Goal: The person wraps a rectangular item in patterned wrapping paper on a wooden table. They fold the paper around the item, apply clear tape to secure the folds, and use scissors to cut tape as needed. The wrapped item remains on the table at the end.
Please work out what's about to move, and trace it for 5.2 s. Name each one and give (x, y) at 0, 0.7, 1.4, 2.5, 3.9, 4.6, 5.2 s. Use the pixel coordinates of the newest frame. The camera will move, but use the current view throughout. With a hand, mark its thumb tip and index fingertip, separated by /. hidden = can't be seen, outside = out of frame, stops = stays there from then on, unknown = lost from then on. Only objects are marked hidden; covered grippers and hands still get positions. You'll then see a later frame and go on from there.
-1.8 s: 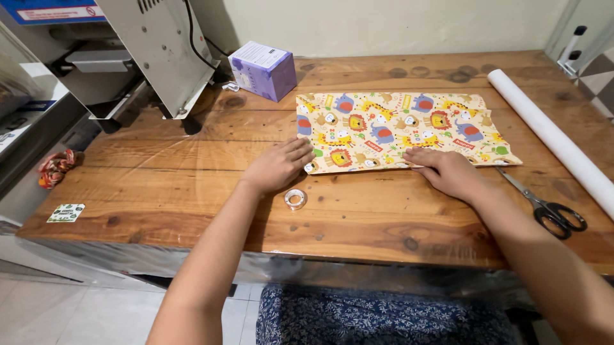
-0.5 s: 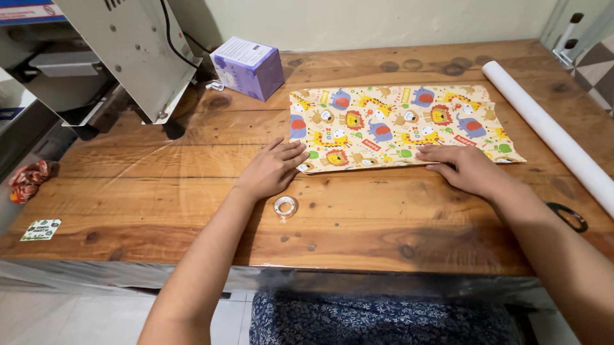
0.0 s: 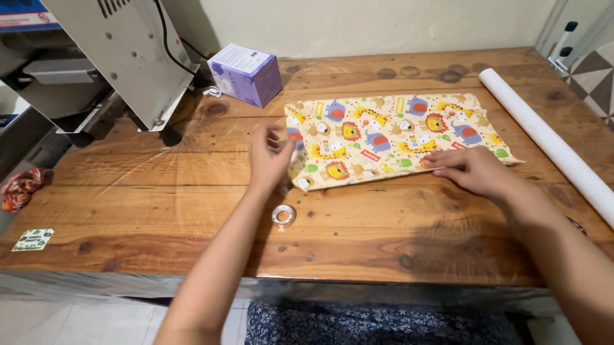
animal-patterned wrapping paper: (391, 139) (427, 135) (377, 131) (381, 133) (400, 142) (399, 141) (396, 135)
left hand: (293, 141)/(279, 133) (325, 158)/(311, 137) (370, 199)/(378, 185) (345, 209)/(370, 190) (359, 190)/(358, 186) (351, 201)/(331, 184) (374, 208)/(382, 189)
right hand: (436, 173)/(429, 163) (366, 188)/(355, 163) (398, 196)/(401, 180) (439, 208)/(411, 190) (374, 196)/(374, 192) (391, 229)/(385, 201) (458, 215)/(446, 201)

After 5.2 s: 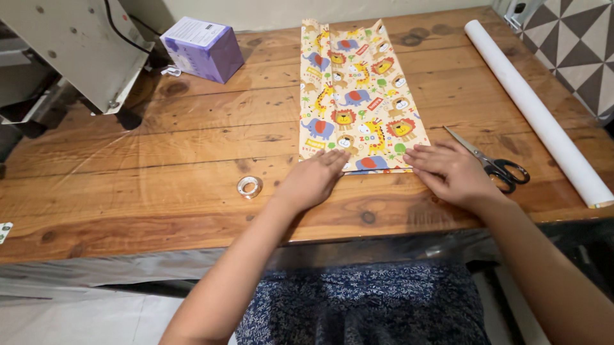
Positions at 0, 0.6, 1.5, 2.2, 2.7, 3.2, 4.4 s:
animal-patterned wrapping paper: (355, 98) (360, 95) (370, 99) (369, 101) (371, 107) (365, 99) (378, 95)
left hand: (340, 173)/(347, 154) (328, 167)/(340, 148) (337, 160)/(318, 123) (348, 172)/(345, 147) (298, 178)/(298, 161) (282, 153)/(281, 152) (337, 156)/(324, 133)
right hand: (419, 171)/(406, 159) (415, 175)/(408, 160) (407, 187)/(399, 157) (392, 146)/(388, 139) (413, 140)/(402, 132) (432, 120)/(432, 118) (342, 166)/(343, 133)

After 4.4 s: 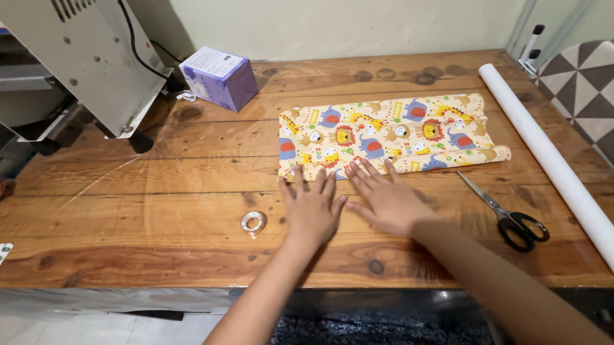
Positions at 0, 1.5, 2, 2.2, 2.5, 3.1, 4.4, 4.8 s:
animal-patterned wrapping paper: (389, 138) (385, 133) (390, 135) (388, 134) (381, 152) (377, 157) (388, 171) (398, 173)
left hand: (344, 197)/(331, 171) (331, 187)/(327, 180) (343, 193)/(336, 171) (339, 197)/(339, 174) (324, 192)/(313, 195) (282, 166)/(268, 148) (284, 171)/(295, 164) (295, 188)/(302, 183)
right hand: (349, 208)/(351, 172) (347, 163)/(353, 157) (374, 190)/(390, 155) (406, 185)/(431, 154) (418, 182)/(434, 171) (364, 139)/(361, 117) (390, 135)/(383, 131) (395, 142)/(386, 141)

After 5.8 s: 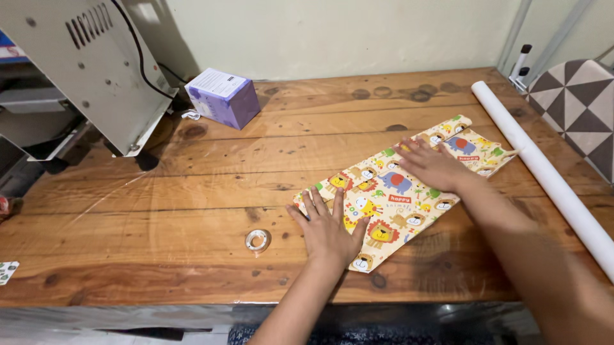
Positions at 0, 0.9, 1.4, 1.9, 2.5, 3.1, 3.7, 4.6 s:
animal-patterned wrapping paper: (403, 190) (401, 190) (406, 191) (394, 195) (398, 191) (385, 178) (376, 149) (364, 150)
left hand: (366, 219)/(338, 187) (342, 219)/(327, 172) (353, 203)/(333, 175) (350, 204)/(318, 170) (353, 204)/(308, 173) (301, 210)/(282, 193) (279, 153)/(274, 154) (265, 155)/(271, 150)
right hand: (401, 166)/(394, 146) (418, 164)/(410, 160) (377, 189)/(377, 164) (431, 168)/(433, 147) (413, 168)/(422, 145) (470, 191)/(489, 167) (461, 172)/(483, 152) (469, 143)/(488, 127)

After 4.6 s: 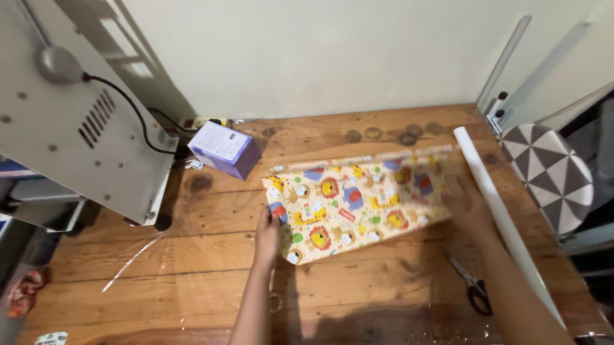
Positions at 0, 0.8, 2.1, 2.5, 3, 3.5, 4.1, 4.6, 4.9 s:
animal-patterned wrapping paper: (357, 204) (378, 213) (369, 217) (383, 205) (389, 202) (394, 202) (401, 204) (393, 206) (396, 210)
left hand: (275, 214)/(280, 207) (272, 220)/(282, 219) (259, 225)/(264, 219) (263, 222)/(258, 209) (284, 204)/(277, 206) (296, 207)/(288, 205) (332, 215)/(327, 203) (329, 211)/(323, 217) (326, 204)/(322, 209)
right hand: (443, 197)/(460, 178) (470, 199)/(481, 185) (457, 233)/(453, 213) (478, 210)/(471, 209) (481, 204)/(477, 203) (471, 207)/(481, 197) (343, 197)/(327, 191) (338, 186)/(335, 185) (340, 181)/(333, 180)

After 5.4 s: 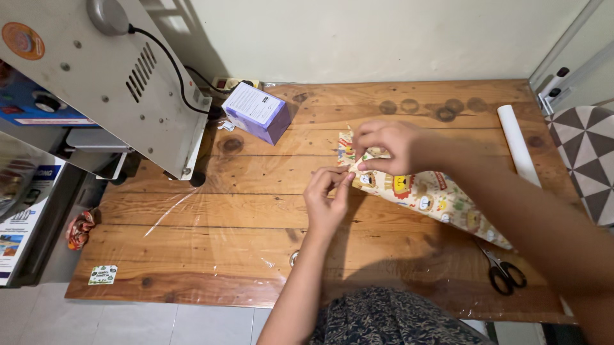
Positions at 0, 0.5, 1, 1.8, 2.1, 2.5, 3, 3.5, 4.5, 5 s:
animal-patterned wrapping paper: (422, 190) (412, 196) (438, 199) (415, 171) (407, 159) (399, 153) (400, 153) (402, 159) (393, 173) (394, 176)
left hand: (351, 175)/(345, 181) (315, 174)/(313, 176) (349, 188)/(337, 172) (313, 188)/(284, 178) (349, 198)/(341, 150) (367, 201)/(370, 149) (364, 189)/(371, 161) (341, 194)/(346, 174) (360, 203)/(382, 184) (360, 212)/(383, 191)
right hand: (361, 171)/(362, 160) (367, 190)/(376, 138) (360, 188)/(368, 159) (419, 199)/(417, 188) (422, 192)/(429, 177) (451, 183)/(473, 145) (395, 185)/(385, 158) (422, 178)/(411, 168) (441, 199)/(436, 191) (432, 208)/(415, 194)

